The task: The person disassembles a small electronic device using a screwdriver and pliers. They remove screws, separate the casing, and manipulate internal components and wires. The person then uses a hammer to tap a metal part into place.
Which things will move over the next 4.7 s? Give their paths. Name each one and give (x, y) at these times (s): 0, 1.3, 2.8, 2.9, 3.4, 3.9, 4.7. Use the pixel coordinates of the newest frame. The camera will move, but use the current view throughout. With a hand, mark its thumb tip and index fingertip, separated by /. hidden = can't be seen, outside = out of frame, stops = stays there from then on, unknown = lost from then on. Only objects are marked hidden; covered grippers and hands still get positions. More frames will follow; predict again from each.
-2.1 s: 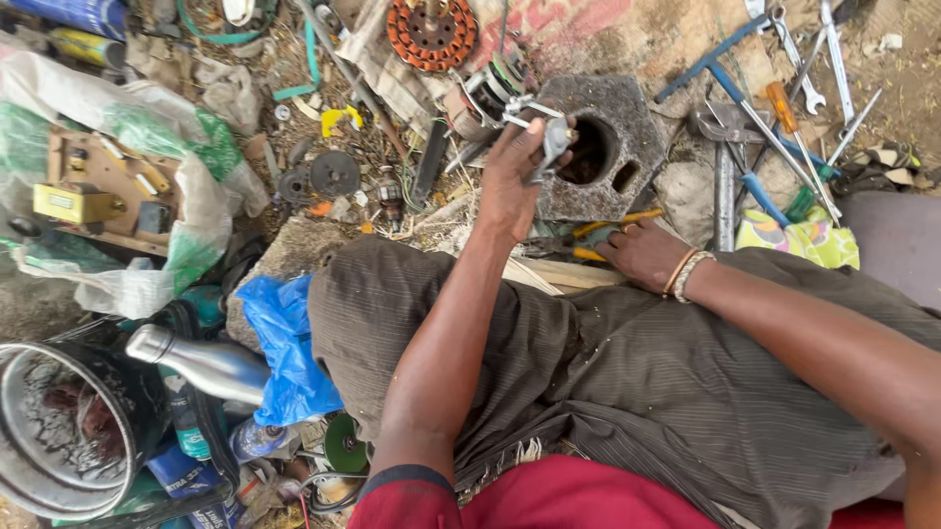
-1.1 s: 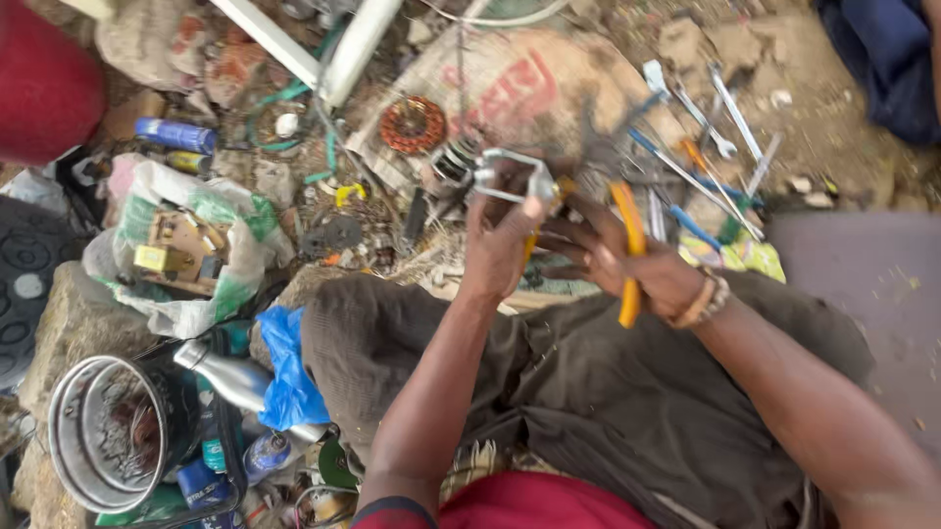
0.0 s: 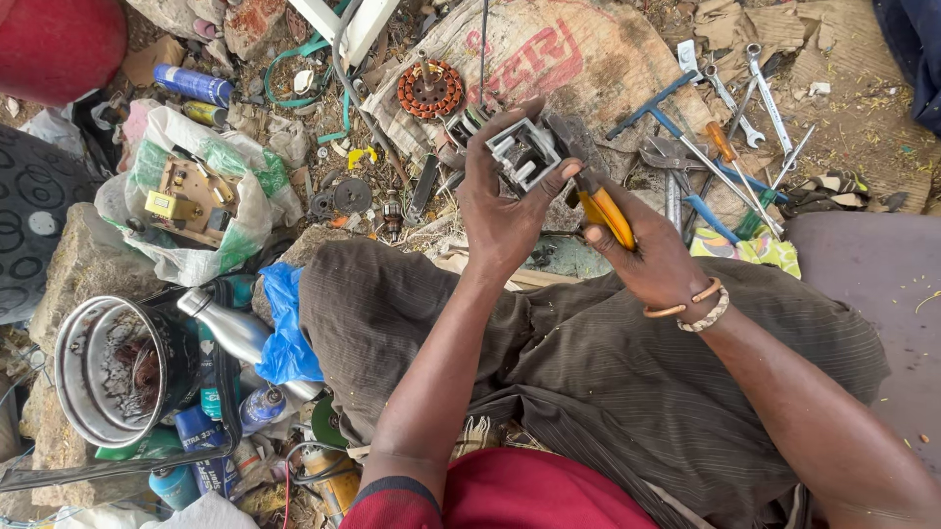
small gray metal bracket: (523, 154) (456, 190) (516, 193) stops
yellow-handled pliers: (593, 184) (644, 146) (576, 242) stops
left hand: (576, 174)/(525, 115) (451, 173)/(486, 185) (529, 209)/(537, 199) (530, 212)/(538, 204) (528, 208)/(536, 200) (533, 213)/(538, 211) (529, 208)/(535, 204)
right hand: (584, 230)/(597, 174) (611, 153)/(617, 127) (540, 211)/(541, 197) (549, 205)/(543, 217) (546, 209)/(543, 201) (548, 215)/(551, 198) (553, 215)/(549, 203)

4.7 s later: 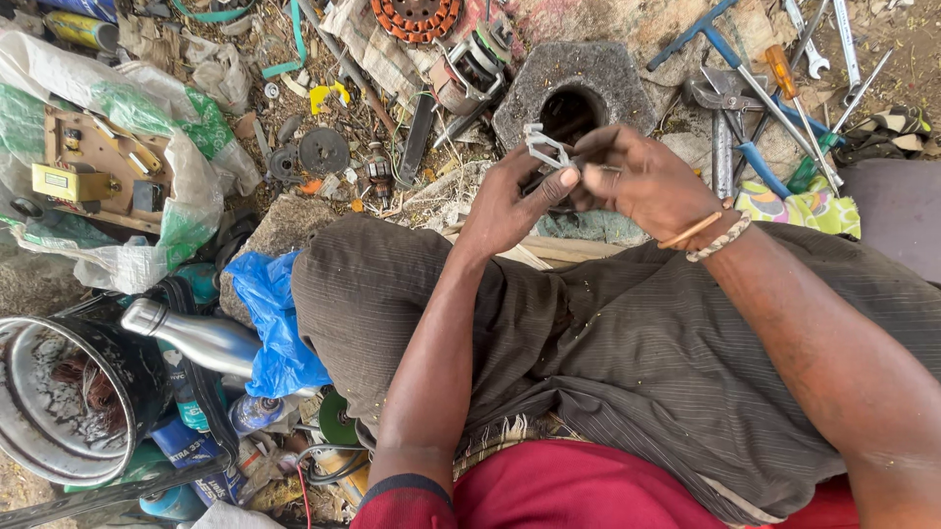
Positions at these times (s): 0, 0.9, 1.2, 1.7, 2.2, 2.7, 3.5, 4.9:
small gray metal bracket: (548, 150) (523, 129) (515, 109) (558, 124) (515, 103) (542, 95) (512, 139) (558, 85)
steel hammer: (720, 128) (720, 128) (720, 128) (720, 128) hidden hidden (723, 120) (616, 96)
left hand: (573, 175)/(566, 160) (547, 137)/(539, 135) (517, 113)/(537, 123) (567, 141)/(557, 171) (517, 103)/(537, 132) (508, 103)/(540, 99) (516, 165)/(495, 113) (555, 121)/(528, 68)
right hand: (595, 179)/(586, 160) (642, 111)/(631, 116) (581, 92)/(569, 128) (584, 151)/(583, 165) (530, 36)/(522, 50) (601, 67)/(618, 33) (699, 176)/(757, 114) (611, 143)/(632, 136)

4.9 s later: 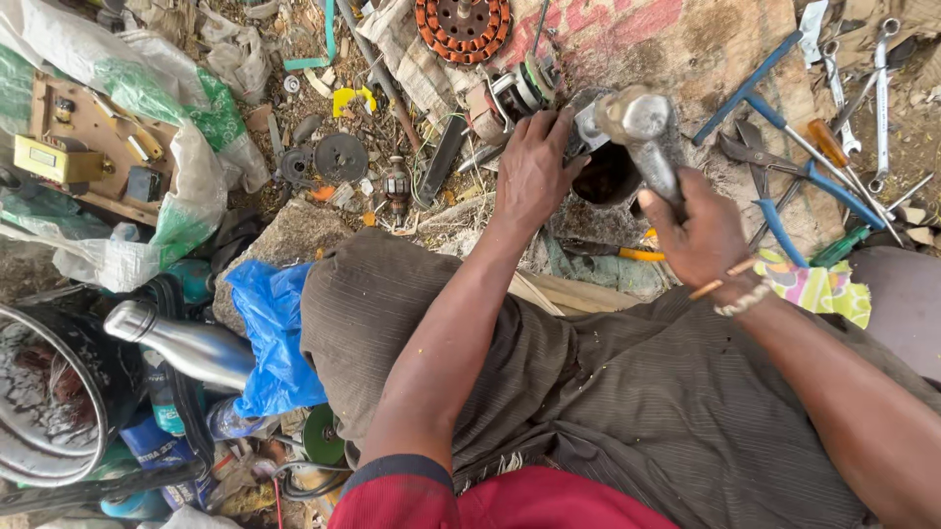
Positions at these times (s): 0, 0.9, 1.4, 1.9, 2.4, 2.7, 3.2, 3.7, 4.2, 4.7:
small gray metal bracket: (591, 125) (598, 121) (594, 122) (592, 126) (602, 120) (593, 114) (595, 121) (597, 119) (597, 119) (571, 103)
steel hammer: (651, 150) (690, 152) (660, 151) (650, 153) (685, 143) (684, 137) (678, 147) (679, 144) (689, 148) (687, 147)
left hand: (584, 162)/(566, 106) (582, 160)/(568, 103) (581, 159)/(566, 101) (582, 160)/(568, 102) (574, 161)/(563, 108) (573, 167)/(554, 119) (568, 162)/(549, 127) outside (535, 129)/(544, 98) (544, 143)/(556, 130)
right hand: (641, 199)/(662, 193) (665, 194)/(692, 179) (650, 194)/(676, 189) (644, 198)/(670, 188) (668, 181)/(692, 194) (669, 179)/(683, 202) (666, 175)/(680, 197) (666, 169)/(681, 192) (677, 174)/(684, 194) (670, 170)/(678, 193)

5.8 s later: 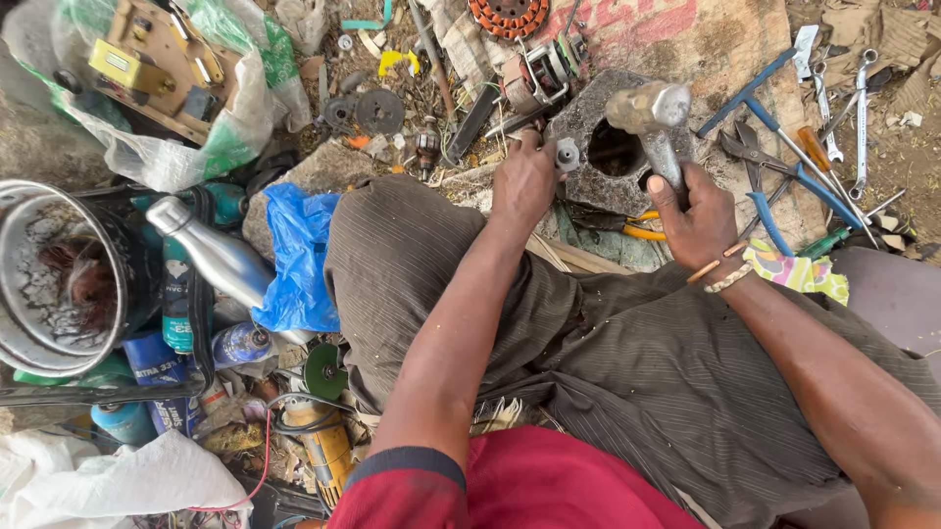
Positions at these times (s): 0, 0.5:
steel hammer: (660, 141) (633, 158)
right hand: (653, 183)/(666, 179) (635, 199)/(652, 209)

